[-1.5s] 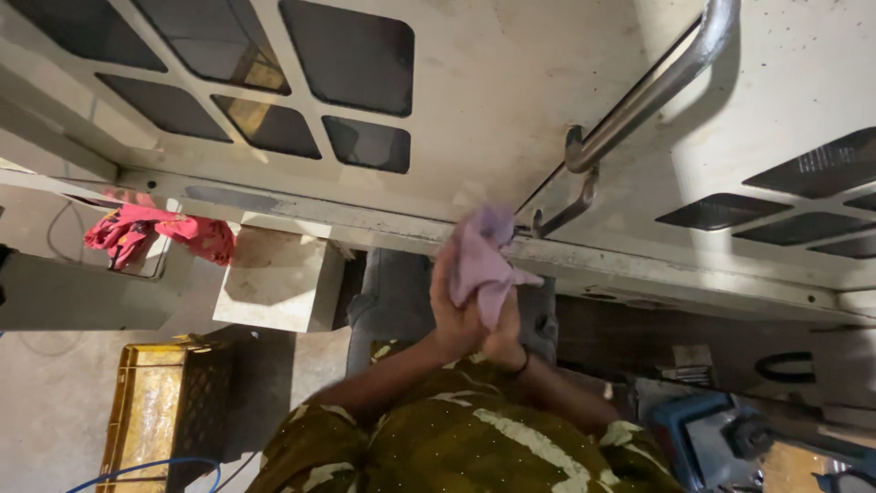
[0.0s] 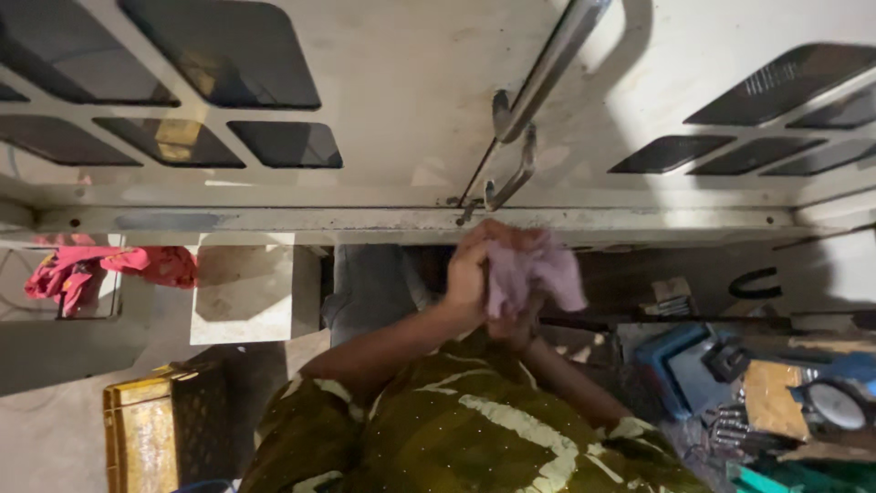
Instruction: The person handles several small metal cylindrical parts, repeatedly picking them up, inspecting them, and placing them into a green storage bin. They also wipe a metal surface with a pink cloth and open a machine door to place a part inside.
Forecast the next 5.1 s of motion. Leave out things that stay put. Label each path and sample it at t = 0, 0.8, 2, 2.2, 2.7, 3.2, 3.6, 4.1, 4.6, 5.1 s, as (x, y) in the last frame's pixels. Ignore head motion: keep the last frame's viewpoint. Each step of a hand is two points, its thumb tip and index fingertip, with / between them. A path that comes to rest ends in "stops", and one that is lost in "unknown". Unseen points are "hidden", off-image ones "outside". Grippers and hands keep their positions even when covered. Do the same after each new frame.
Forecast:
pink cloth: (531, 274) (710, 419) (705, 454) stops
steel rod: hidden hidden hidden hidden hidden (861, 491) (779, 419) (509, 254) (414, 236) (405, 242)
steel rod: hidden hidden hidden hidden hidden outside (787, 429) (525, 255) (427, 234) (420, 240)
left hand: (496, 243)/(510, 242) (630, 327)/(667, 369) (649, 353)/(667, 385) (654, 356)/(674, 388) (654, 351)/(676, 383) (646, 313)/(673, 342) (651, 379)/(672, 341) (496, 286)/(509, 232) (437, 251)/(445, 225) (424, 252)/(441, 235)
right hand: (502, 276)/(500, 263) (718, 425)/(736, 428) (746, 448)/(761, 444) (743, 451)/(754, 447) (748, 439)/(741, 440) outside (763, 419)/(772, 400) (512, 265)/(519, 234) (460, 279)/(476, 235) (479, 263)/(474, 249)

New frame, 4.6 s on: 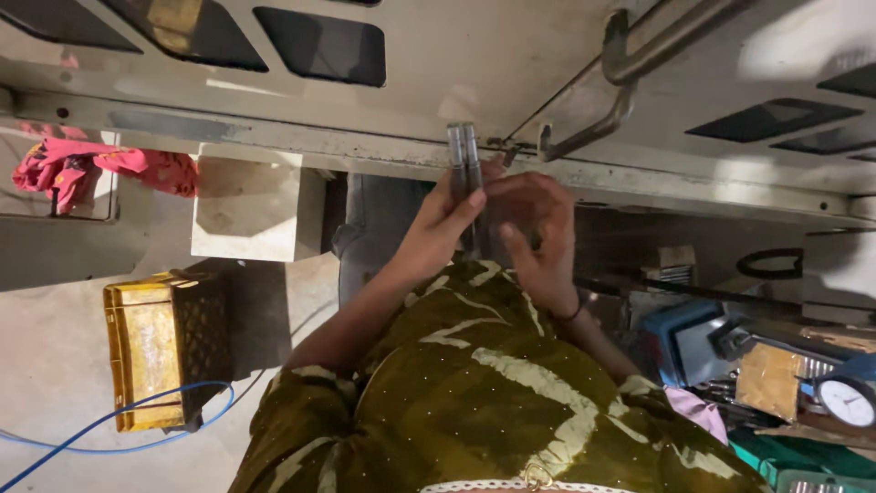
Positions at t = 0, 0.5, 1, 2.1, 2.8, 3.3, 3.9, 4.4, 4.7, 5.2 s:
steel rod: (457, 171) (448, 177) (462, 189) (455, 233) (439, 233) (432, 232) (429, 225) (442, 226) (423, 217) (394, 260)
steel rod: (472, 171) (465, 176) (479, 198) (508, 223) (485, 223) (466, 227) (457, 227) (463, 223) (449, 214) (420, 262)
left hand: (482, 191)/(492, 163) (470, 190)/(487, 174) (473, 184)/(504, 172) (502, 235)/(509, 203) (491, 231)/(483, 214) (485, 230)/(473, 212) (485, 235)/(470, 220) (481, 233)/(488, 216) (474, 223)/(462, 215) (437, 278)/(443, 262)
right hand: (502, 224)/(528, 178) (520, 209)/(517, 194) (486, 242)/(468, 226) (526, 201)/(502, 216) (495, 199)/(460, 209) (477, 216)/(448, 218) (484, 206)/(456, 217) (485, 201)/(469, 239) (486, 201)/(455, 208) (446, 222)/(411, 245)

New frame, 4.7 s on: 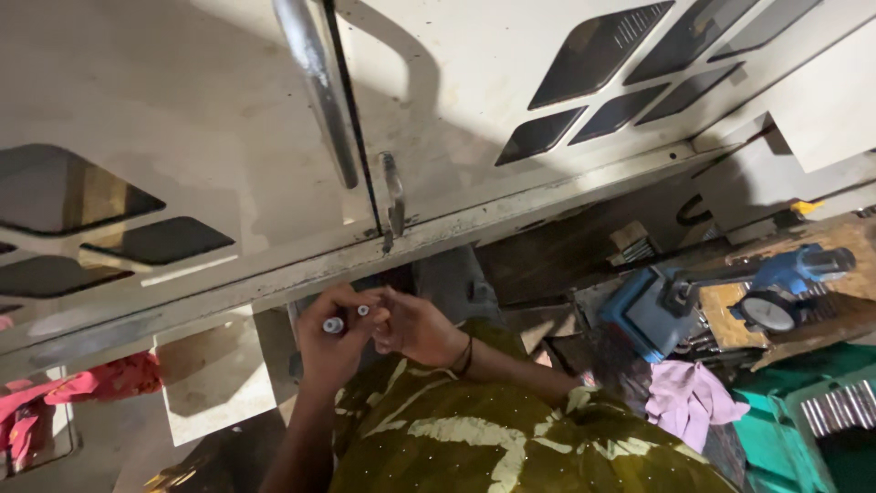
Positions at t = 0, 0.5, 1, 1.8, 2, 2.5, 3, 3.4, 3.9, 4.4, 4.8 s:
steel rod: (334, 326) (316, 376) (283, 413) (263, 420) (289, 412) (326, 360) (371, 328) (387, 318) (403, 296) (399, 272) (393, 279)
steel rod: (363, 311) (349, 365) (314, 397) (306, 395) (319, 392) (361, 339) (393, 320) (411, 312) (422, 290) (426, 275) (422, 275)
left hand: (381, 311)/(367, 309) (361, 375)/(360, 359) (313, 426)/(308, 404) (304, 434)/(290, 417) (323, 428)/(305, 415) (355, 371)/(346, 351) (391, 335)/(406, 318) (419, 326)/(427, 304) (429, 302)/(433, 294) (423, 280)/(435, 270) (427, 273)/(416, 275)
right hand: (396, 285)/(371, 302) (366, 318)/(343, 352) (323, 399)/(296, 394) (351, 376)/(336, 388) (356, 372)/(338, 387) (390, 331)/(368, 338) (430, 305)/(395, 321) (422, 313)/(403, 316) (436, 302)/(428, 295) (436, 292)/(407, 268) (444, 275)/(429, 270)

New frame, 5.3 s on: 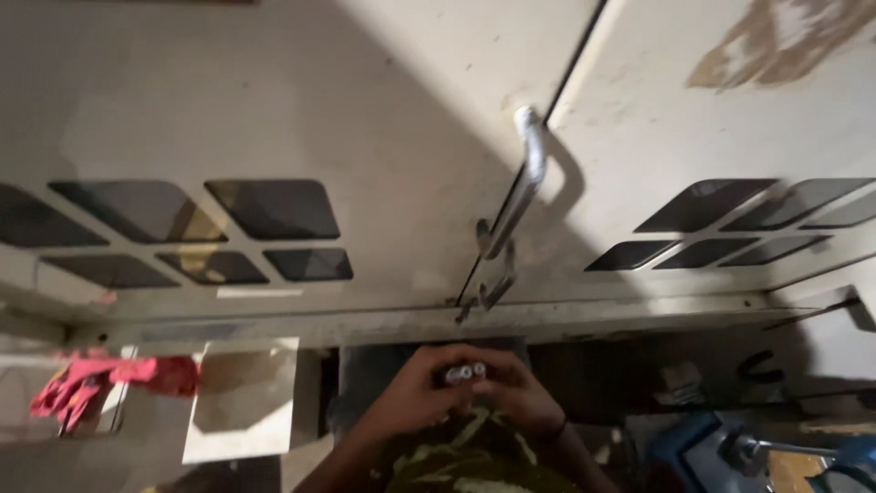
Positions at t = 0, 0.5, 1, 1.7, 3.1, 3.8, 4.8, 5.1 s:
steel rod: (458, 374) (473, 362) (482, 371) (477, 357) (431, 267) (82, 287) (117, 261) (123, 263)
steel rod: (478, 370) (487, 357) (496, 364) (544, 351) (541, 352) (431, 334) (270, 95) (288, 95)
sliding machine door with long handle: (281, 192) (281, 192) (281, 192) (281, 192) (335, 226) (133, 273) (3, 232) (3, 232)
left hand: (478, 385)/(489, 368) (496, 371)/(493, 350) (487, 388)/(506, 354) (498, 365)/(501, 341) (466, 258)/(455, 250) (123, 258)/(97, 245) (102, 225)/(76, 228) (107, 227)/(86, 230)
right hand: (484, 380)/(458, 366) (487, 364)/(468, 362) (495, 373)/(473, 354) (599, 348)/(569, 353) (593, 336)/(539, 336) (482, 298)/(432, 315) (274, 94)/(261, 92) (293, 92)/(279, 91)

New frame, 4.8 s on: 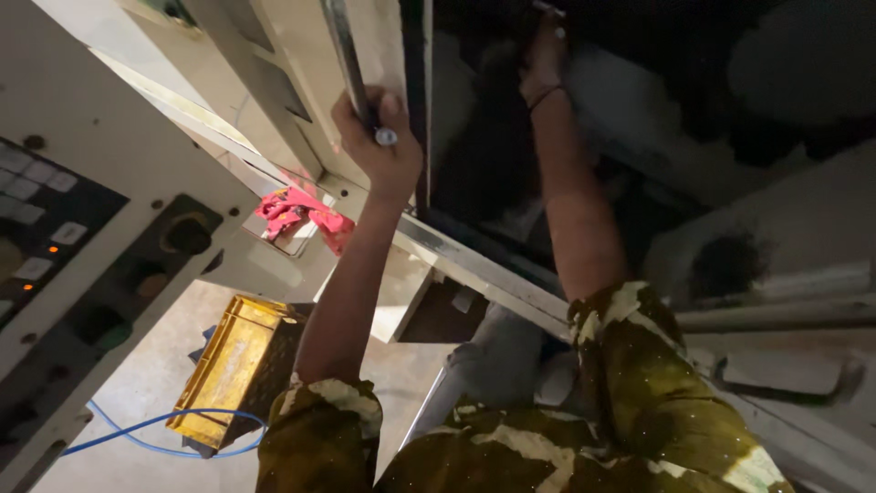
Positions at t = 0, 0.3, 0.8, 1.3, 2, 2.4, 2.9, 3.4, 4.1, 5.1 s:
steel rod: (383, 136) (386, 139) (394, 143) (395, 144) (390, 138) (384, 127) (377, 121) (318, 80) (597, 217) outside
steel rod: (547, 11) (563, 17) (573, 61) (548, 57) (549, 31) (538, 22) (524, 12) hidden hidden hidden
machined steel rod: hidden hidden hidden hidden (558, 55) (549, 51) (540, 67) (674, 117) outside outside
sliding machine door with long handle: (322, 82) (322, 82) (322, 82) (322, 82) (322, 82) (322, 82) (322, 82) (301, 92) (483, 148) (661, 170)
sliding machine door with short handle: (794, 390) (794, 390) (794, 390) (794, 390) (794, 390) (794, 390) (794, 390) (794, 390) (794, 390) outside
left hand: (389, 96)/(367, 89) (391, 99)/(372, 94) (400, 102)/(377, 96) (401, 102)/(376, 96) (397, 96)/(372, 89) (386, 88)/(366, 86) (376, 85)/(354, 86) (347, 68)/(364, 76) (637, 211)/(627, 187) outside
right hand: (552, 11)/(536, 5) (569, 15)/(554, 10) (616, 35)/(584, 43) (588, 19)/(556, 28) (541, 56)/(549, 43) (533, 52)/(533, 48) (527, 54)/(530, 49) (664, 94)/(678, 66) outside/(834, 363) outside

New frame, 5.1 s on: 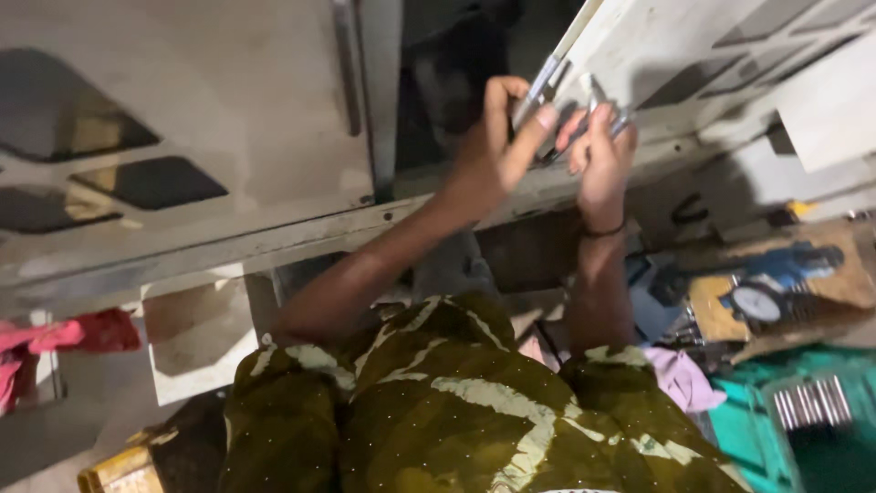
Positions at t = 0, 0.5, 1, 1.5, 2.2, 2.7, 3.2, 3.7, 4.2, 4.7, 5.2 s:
steel rod: (535, 93) (525, 66) outside outside outside (536, 1) outside hidden hidden hidden hidden
machined steel rod: (612, 126) (736, 64) (806, 43) (797, 53) (832, 60) (825, 56) (817, 48) (811, 51) (804, 46) (803, 44) (807, 39)
sliding machine door with short handle: (691, 55) (740, 37) (799, 9) outside stops
left hand: (535, 123)/(524, 109) (524, 57)/(531, 44) outside outside unknown
right hand: (604, 107)/(575, 133) (742, 43)/(715, 49) (823, 10)/(781, 19) (812, 23)/(778, 42) (846, 29)/(806, 53) (842, 23)/(801, 55) (830, 17)/(792, 40) (822, 17)/(785, 45) (818, 10)/(781, 43) stops

